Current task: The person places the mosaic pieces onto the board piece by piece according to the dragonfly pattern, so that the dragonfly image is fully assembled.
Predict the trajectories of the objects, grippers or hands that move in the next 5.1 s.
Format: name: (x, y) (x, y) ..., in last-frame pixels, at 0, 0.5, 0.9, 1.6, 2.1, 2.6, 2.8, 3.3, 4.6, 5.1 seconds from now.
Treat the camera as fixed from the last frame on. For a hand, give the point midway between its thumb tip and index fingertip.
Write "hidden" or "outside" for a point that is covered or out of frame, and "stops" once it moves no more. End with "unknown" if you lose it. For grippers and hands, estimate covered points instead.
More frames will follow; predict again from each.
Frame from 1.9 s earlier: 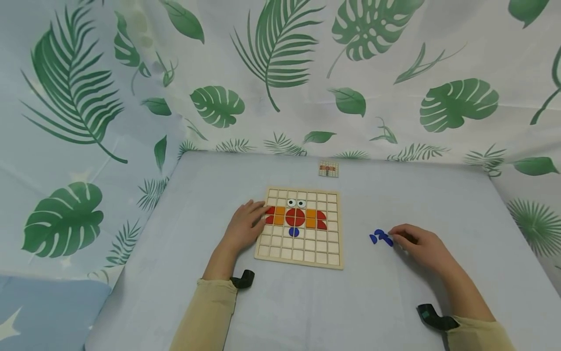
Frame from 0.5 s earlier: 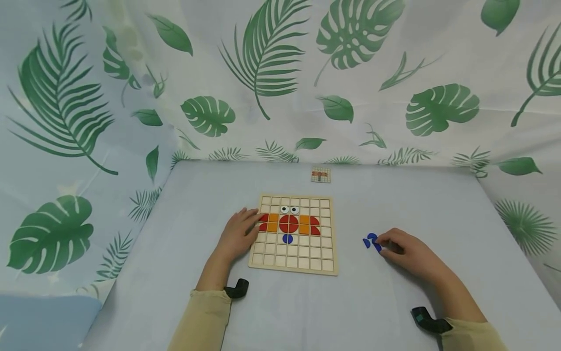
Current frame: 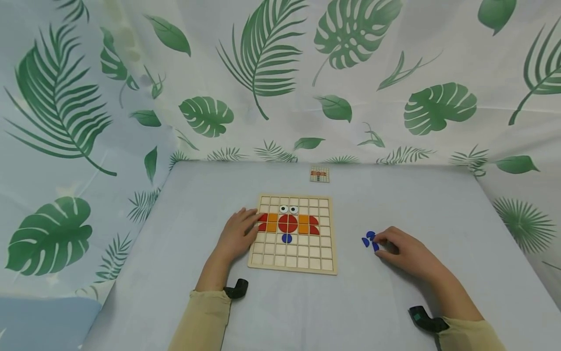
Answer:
blue semicircle mosaic piece: (376, 247) (376, 247) (374, 244) (340, 231) (314, 229) (295, 235) (291, 239) (290, 245) stops
right hand: (383, 247) (383, 248) (381, 246) (347, 233) (322, 231) (303, 237) (299, 241) stops

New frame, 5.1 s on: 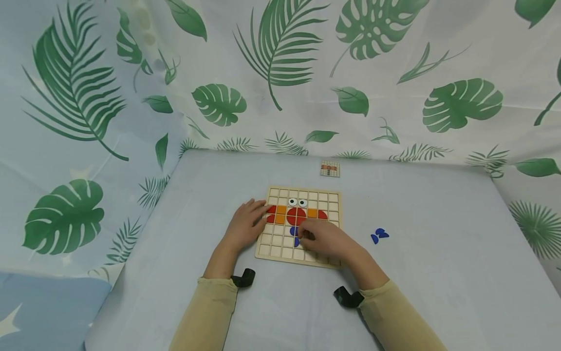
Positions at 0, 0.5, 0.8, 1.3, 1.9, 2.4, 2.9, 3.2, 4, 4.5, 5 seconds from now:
blue semicircle mosaic piece: (374, 239) (374, 239) (374, 239) (374, 239) (374, 238) (375, 239) (375, 238) (375, 239) (375, 241) (372, 243) (361, 237)
right hand: (309, 240) (324, 228) (347, 224) (381, 231) (384, 236) (381, 239) (382, 238) (384, 238) (382, 242) (380, 243) (368, 239)

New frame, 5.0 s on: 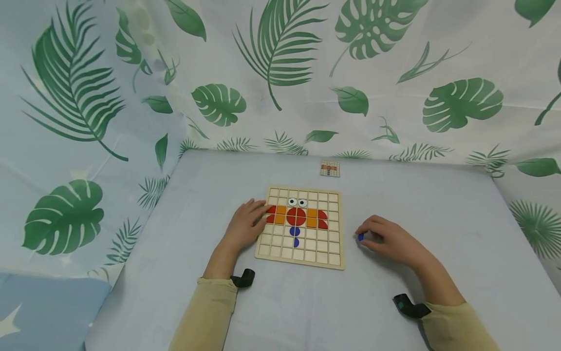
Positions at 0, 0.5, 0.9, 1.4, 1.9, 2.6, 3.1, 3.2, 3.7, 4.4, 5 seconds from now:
blue semicircle mosaic piece: (360, 237) (327, 229) (304, 232) (291, 238) stops
right hand: (368, 239) (335, 231) (312, 233) (298, 240) (298, 242) (296, 241) (297, 241) (297, 241) (299, 238) (348, 224) (391, 231)

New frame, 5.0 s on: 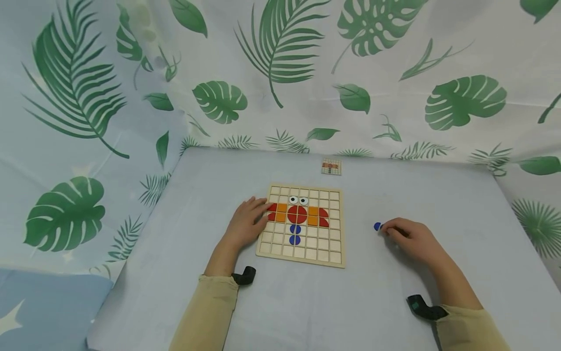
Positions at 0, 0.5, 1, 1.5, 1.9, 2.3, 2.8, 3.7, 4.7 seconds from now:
blue semicircle mosaic piece: (377, 226) (377, 226) (376, 225) (378, 227) (380, 230) (379, 229) (378, 230) (371, 229) (305, 232)
left hand: (279, 209) (285, 210) (292, 212) (292, 213) (291, 211) (290, 211) (287, 209) (281, 207) (282, 207)
right hand: (393, 229) (392, 226) (389, 224) (386, 228) (386, 229) (387, 229) (386, 230) (379, 230) (314, 234)

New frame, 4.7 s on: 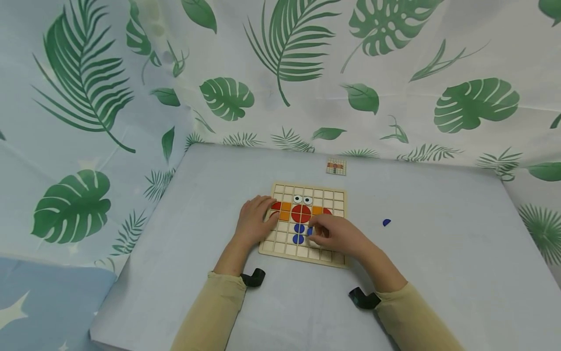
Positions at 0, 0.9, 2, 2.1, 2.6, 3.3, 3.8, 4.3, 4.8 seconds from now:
blue semicircle mosaic piece: (309, 232) (293, 246) stops
right hand: (319, 234) (301, 248) (301, 247) (301, 246) (301, 248) (302, 246) (302, 248) (303, 245) (323, 226)

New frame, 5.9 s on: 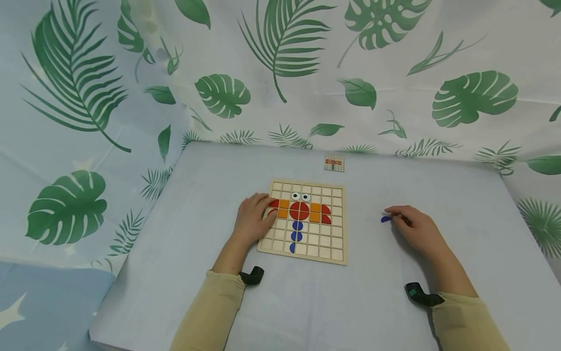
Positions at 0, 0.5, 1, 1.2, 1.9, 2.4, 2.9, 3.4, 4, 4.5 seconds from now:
blue semicircle mosaic piece: (386, 219) (383, 222) (380, 223) (381, 224) (381, 224) (364, 223) (330, 234) (306, 242) (299, 246) (299, 247)
right hand: (398, 213) (396, 216) (391, 220) (388, 223) (387, 224) (372, 225) (339, 236) (313, 243) (307, 247) (307, 248)

